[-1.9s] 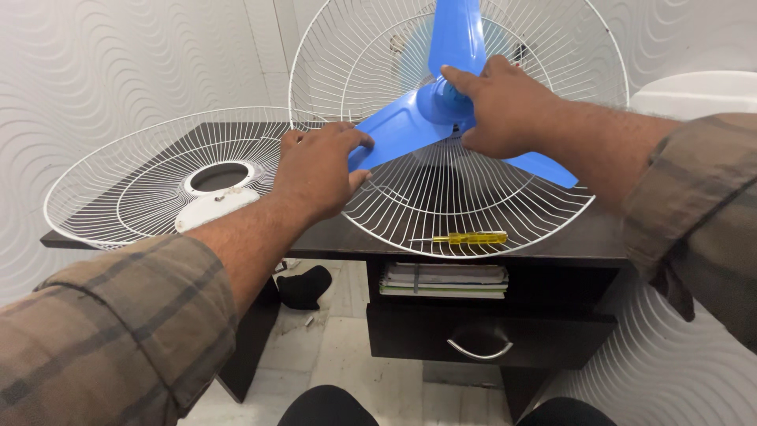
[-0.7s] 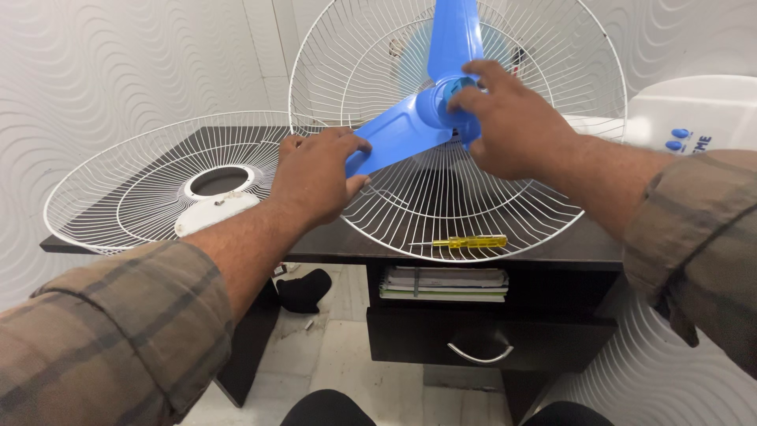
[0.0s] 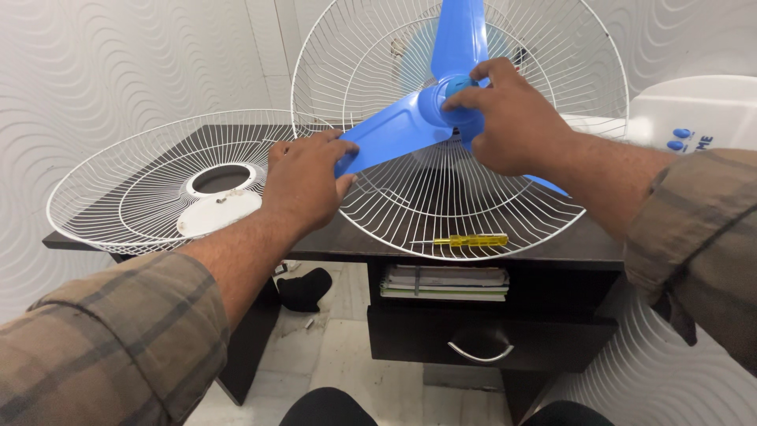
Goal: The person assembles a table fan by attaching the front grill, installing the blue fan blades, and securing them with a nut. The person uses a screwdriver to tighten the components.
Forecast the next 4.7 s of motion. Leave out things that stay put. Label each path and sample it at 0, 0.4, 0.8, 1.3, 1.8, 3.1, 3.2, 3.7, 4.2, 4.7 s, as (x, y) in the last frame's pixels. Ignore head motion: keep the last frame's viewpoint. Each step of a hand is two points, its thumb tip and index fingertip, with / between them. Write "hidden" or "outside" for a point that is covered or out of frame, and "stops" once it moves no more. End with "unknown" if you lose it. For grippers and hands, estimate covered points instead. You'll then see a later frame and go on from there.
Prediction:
right hand: (483, 143)/(455, 109) (486, 143)/(461, 100) (479, 146)/(454, 102) (484, 149)/(449, 99) (484, 155)/(449, 105) (486, 147)/(447, 93) (487, 145)/(448, 90) (482, 145)/(449, 103) (488, 128)/(464, 88) (480, 144)/(449, 98)

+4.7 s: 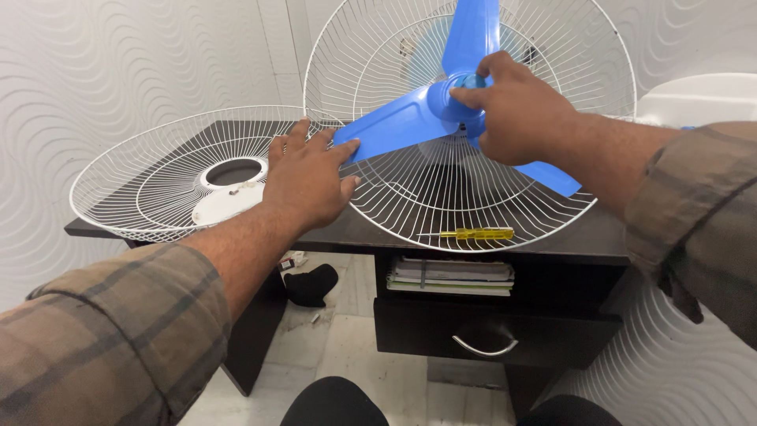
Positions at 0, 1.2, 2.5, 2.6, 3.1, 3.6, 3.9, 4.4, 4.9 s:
small round blue plastic nut: (471, 86) (446, 182) (476, 152) (473, 152) (463, 153) (460, 155) (457, 156) (457, 139) (469, 154)
left hand: (356, 184)/(353, 143) (361, 187)/(357, 145) (447, 184)/(432, 135) (463, 179)/(448, 131) (466, 173)/(449, 150) (466, 172)/(453, 137) (469, 175)/(455, 142) (456, 160)/(446, 124) (423, 174)/(419, 149)
right hand: (488, 141)/(457, 95) (473, 189)/(464, 122) (477, 159)/(471, 165) (482, 155)/(468, 165) (485, 149)/(462, 169) (483, 147)/(466, 159) (477, 146)/(459, 160) (479, 122)/(465, 135) (474, 159)/(472, 142)

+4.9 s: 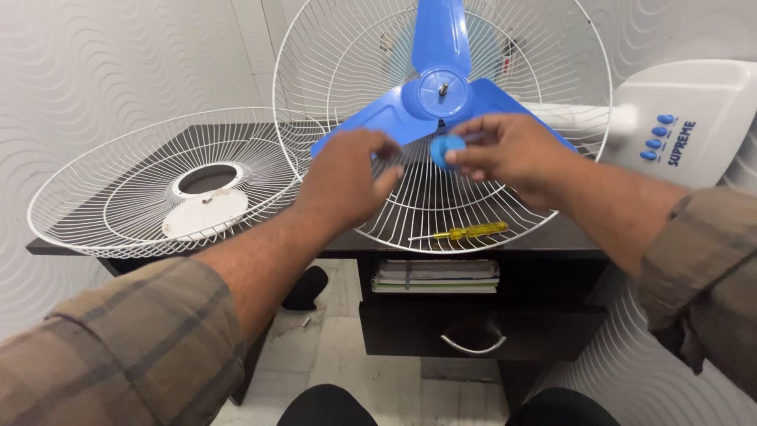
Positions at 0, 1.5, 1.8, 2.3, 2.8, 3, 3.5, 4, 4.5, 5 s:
small round blue plastic nut: (447, 151) (439, 196) (437, 190) (446, 193) (444, 189) (441, 189) (442, 199) (437, 195) (438, 199) (435, 202)
left hand: (401, 174)/(395, 149) (429, 196)/(432, 196) (426, 196)/(431, 199) (439, 198)/(433, 190) (437, 192)/(430, 193) (439, 195)/(434, 196) (443, 204)/(434, 201) (432, 205)/(430, 201) (435, 206)/(430, 193) (433, 188)/(427, 200)
right hand: (451, 156)/(449, 139) (448, 206)/(444, 192) (447, 200)/(445, 184) (443, 202)/(439, 193) (446, 203)/(443, 195) (445, 200)/(442, 190) (444, 190)/(447, 201) (452, 192)/(444, 197) (447, 193)/(446, 199) (445, 197)/(441, 199)

